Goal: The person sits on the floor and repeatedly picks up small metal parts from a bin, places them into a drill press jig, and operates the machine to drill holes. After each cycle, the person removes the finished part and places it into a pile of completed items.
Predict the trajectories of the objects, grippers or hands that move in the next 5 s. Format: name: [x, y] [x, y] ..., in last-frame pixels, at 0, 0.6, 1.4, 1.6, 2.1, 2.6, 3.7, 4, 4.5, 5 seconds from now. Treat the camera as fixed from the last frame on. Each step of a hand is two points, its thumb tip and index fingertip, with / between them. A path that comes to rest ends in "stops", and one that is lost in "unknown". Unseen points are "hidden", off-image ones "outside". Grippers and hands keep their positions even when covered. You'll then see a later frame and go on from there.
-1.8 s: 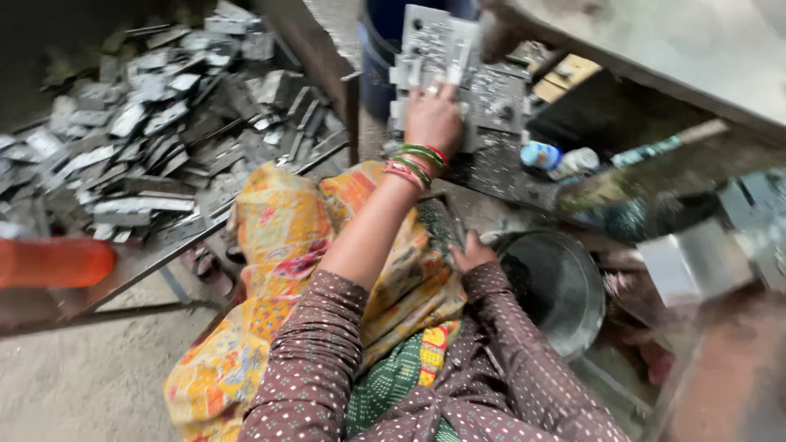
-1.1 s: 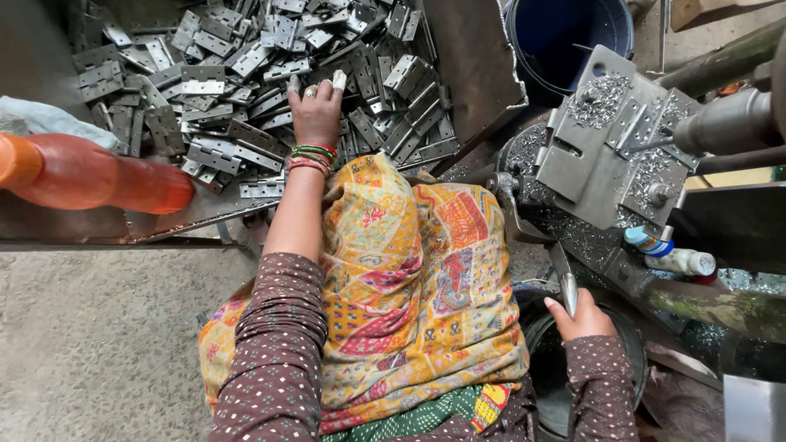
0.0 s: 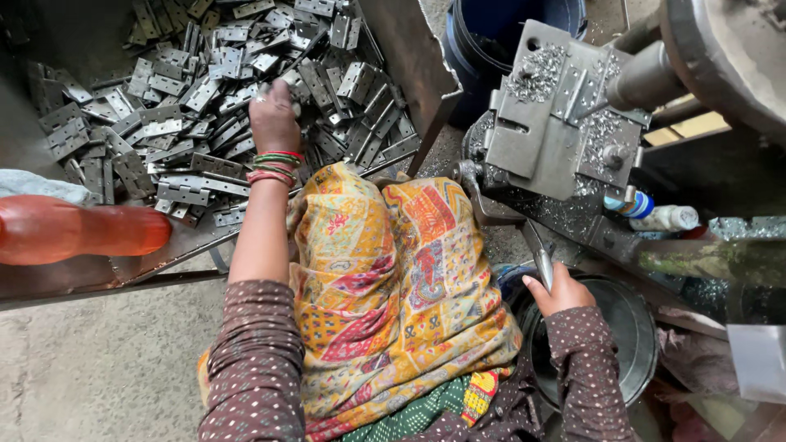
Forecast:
metal drill press lever: [540, 258] [508, 265] [482, 289] [481, 284] [482, 287] [480, 283] [491, 281] [490, 281] [486, 283] [481, 286]
steel hinge: [570, 92] [570, 92] [570, 92] [570, 92] [543, 89] hidden hidden hidden hidden hidden
steel hinge: [287, 88] [518, 160] [509, 162] [505, 163] [516, 135] [514, 148] [517, 140] [519, 146] [515, 134] [503, 145]
left hand: [288, 96]/[286, 84] [521, 169]/[518, 129] [499, 193]/[497, 182] [497, 195]/[494, 189] [501, 184]/[497, 177] [497, 193]/[494, 184] [515, 197]/[499, 166] [498, 209]/[485, 200] [507, 176]/[490, 168] [502, 191]/[484, 173]
right hand: [527, 279]/[554, 276] [495, 289]/[520, 287] [472, 305]/[494, 301] [469, 304]/[494, 297] [469, 303]/[493, 296] [467, 305]/[489, 297] [474, 306]/[505, 301] [472, 303]/[506, 299] [469, 307]/[501, 302] [463, 312]/[496, 306]

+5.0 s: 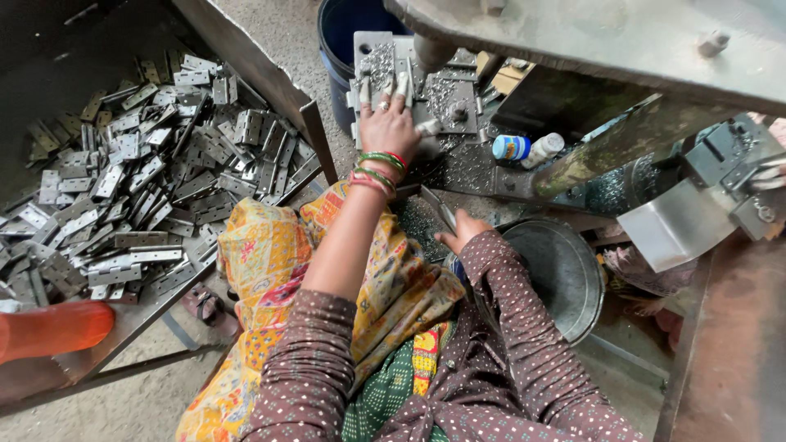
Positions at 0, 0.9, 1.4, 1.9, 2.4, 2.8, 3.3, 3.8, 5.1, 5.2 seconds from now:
metal drill press lever: [442, 212] [438, 208] [438, 206] [439, 210] [433, 231] [436, 232] [436, 229] [458, 210] [428, 218] [425, 217]
steel hinge: [404, 80] [411, 157] [411, 115] [397, 119] [392, 116] [393, 96] [391, 81] [352, 99] stops
left hand: [421, 120]/[405, 115] [411, 173]/[405, 158] [404, 142]/[404, 120] [410, 148]/[405, 147] [405, 147]/[404, 149] [407, 125]/[404, 125] [403, 120]/[402, 121] [329, 149]/[326, 126] [375, 163]/[372, 124] [372, 165]/[367, 133]
right hand: [436, 238]/[462, 225] [432, 233]/[458, 219] [431, 233]/[458, 219] [430, 235]/[458, 221] [429, 254]/[445, 241] [433, 249]/[447, 239] [431, 247]/[449, 235] [454, 236]/[476, 222] [423, 236]/[443, 222] [420, 238]/[438, 218]

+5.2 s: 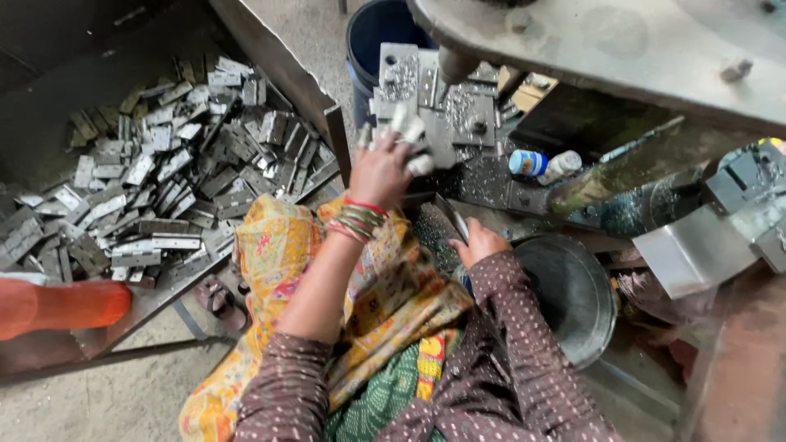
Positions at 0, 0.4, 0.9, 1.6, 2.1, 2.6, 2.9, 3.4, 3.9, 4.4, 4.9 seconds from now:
metal drill press lever: [458, 221] [451, 218] [446, 221] [440, 243] [441, 240] [439, 243] [443, 230] [441, 227] stops
steel hinge: [429, 87] [429, 87] [429, 87] [402, 71] [397, 59] hidden hidden hidden hidden hidden hidden
steel hinge: [409, 133] [408, 149] [415, 119] [415, 105] [414, 89] [415, 90] [413, 94] [412, 89] [413, 161] [396, 117] [425, 136]
left hand: [414, 163]/[411, 131] [421, 190]/[409, 161] [416, 147]/[415, 142] [419, 133]/[417, 131] [414, 125]/[414, 127] [412, 127]/[412, 129] [413, 140]/[412, 144] [407, 123]/[406, 122] [421, 185]/[418, 170] [399, 135]/[397, 126] [413, 174]/[406, 157]
right hand: [451, 242]/[471, 224] [442, 245]/[469, 229] [440, 244]/[464, 231] [436, 260]/[453, 250] [437, 258]/[454, 248] [437, 260]/[451, 254] [437, 251]/[461, 246] [433, 252]/[459, 240] stops

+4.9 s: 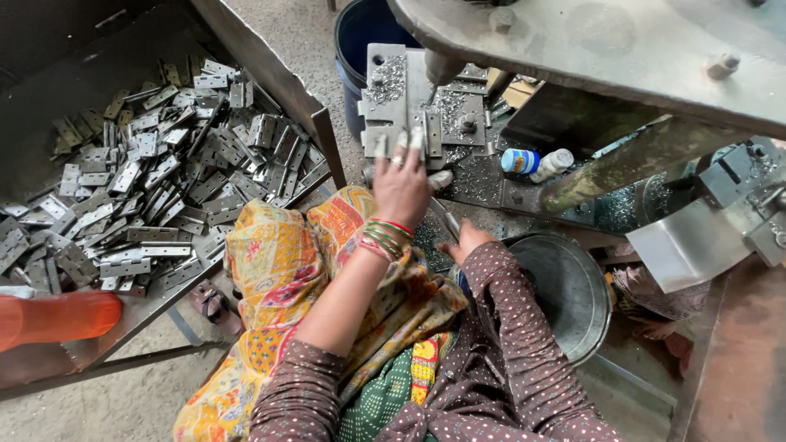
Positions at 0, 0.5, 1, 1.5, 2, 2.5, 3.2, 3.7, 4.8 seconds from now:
metal drill press lever: [447, 220] [447, 223] [446, 221] [446, 221] [448, 233] [450, 209] [442, 201] [441, 206] [437, 214]
steel hinge: [431, 133] [419, 119] [414, 105] [413, 92] [410, 74] stops
steel hinge: hidden hidden hidden hidden hidden hidden hidden [214, 163] [402, 108]
left hand: [421, 171]/[414, 154] [417, 154]/[414, 151] [417, 137]/[416, 139] [414, 134]/[413, 142] [415, 138]/[409, 139] [176, 201]/[163, 177] [182, 192]/[171, 171] [210, 176]/[197, 167] [406, 133]/[406, 126]
right hand: [439, 249]/[467, 233] [441, 246]/[465, 235] [440, 247]/[465, 237] [442, 247]/[466, 237] [441, 256]/[465, 245] [454, 239]/[478, 229] [446, 229]/[469, 220] [445, 230]/[463, 224] [437, 239]/[459, 230]

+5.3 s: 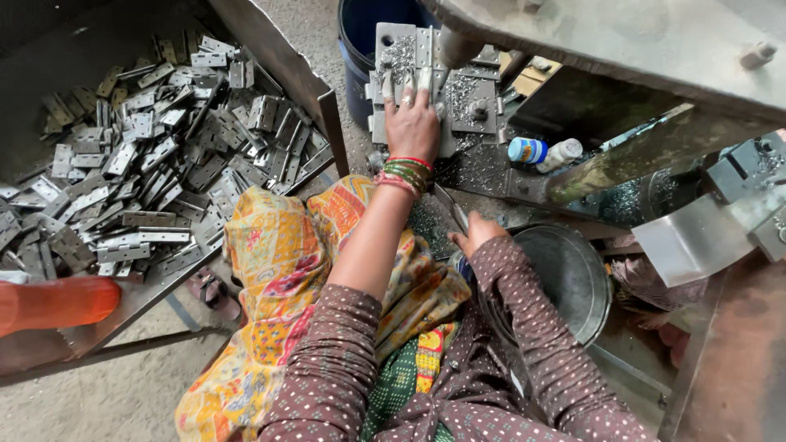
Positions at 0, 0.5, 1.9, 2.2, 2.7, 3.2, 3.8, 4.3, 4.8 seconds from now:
steel hinge: [424, 90] [426, 73] [430, 122] [426, 104] [425, 93] [425, 84] [427, 73] [429, 69] [433, 51]
left hand: [429, 115]/[427, 115] [426, 108]/[427, 113] [430, 150]/[417, 136] [433, 127]/[428, 120] [429, 122]/[426, 121] [428, 127]/[425, 121] [429, 123]/[427, 125] [428, 113]/[426, 113] [398, 111]/[392, 97]

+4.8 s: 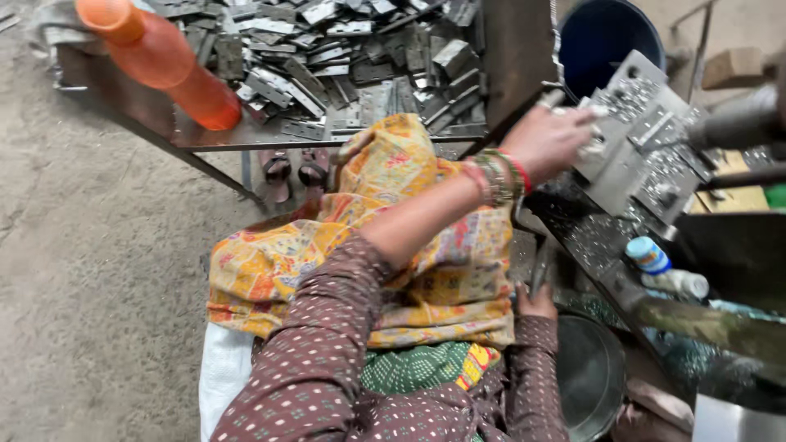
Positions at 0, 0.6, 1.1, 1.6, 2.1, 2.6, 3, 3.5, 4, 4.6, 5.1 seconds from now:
metal drill press lever: [538, 268] [561, 250] [556, 248] [560, 257] [563, 253] [560, 253] [549, 259] [553, 258] [554, 255] [531, 260] [539, 255]
steel hinge: [651, 128] [651, 128] [651, 128] [651, 128] [651, 128] [651, 128] [651, 128] [651, 128] [651, 128] [637, 114] [643, 101]
steel hinge: hidden hidden hidden hidden [342, 89] [362, 74] [594, 110] [600, 165] [612, 155] [612, 149] [618, 135]
left hand: [585, 152]/[589, 137] [332, 43]/[328, 27] [307, 36]/[305, 18] [350, 97]/[355, 64] [339, 79]/[351, 61] [346, 77]/[358, 54] [570, 129]/[591, 98] [579, 190]/[576, 154] [592, 187]/[590, 177] [595, 173]/[595, 164] [604, 163]/[601, 155]
right hand: [519, 283]/[538, 285] [542, 265]/[556, 277] [536, 263]/[552, 279] [542, 272]/[558, 284] [544, 269]/[558, 281] [541, 268]/[557, 279] [530, 273]/[550, 282] [533, 272]/[556, 281] [534, 268]/[558, 278] [516, 275]/[535, 281] [524, 272]/[541, 279]

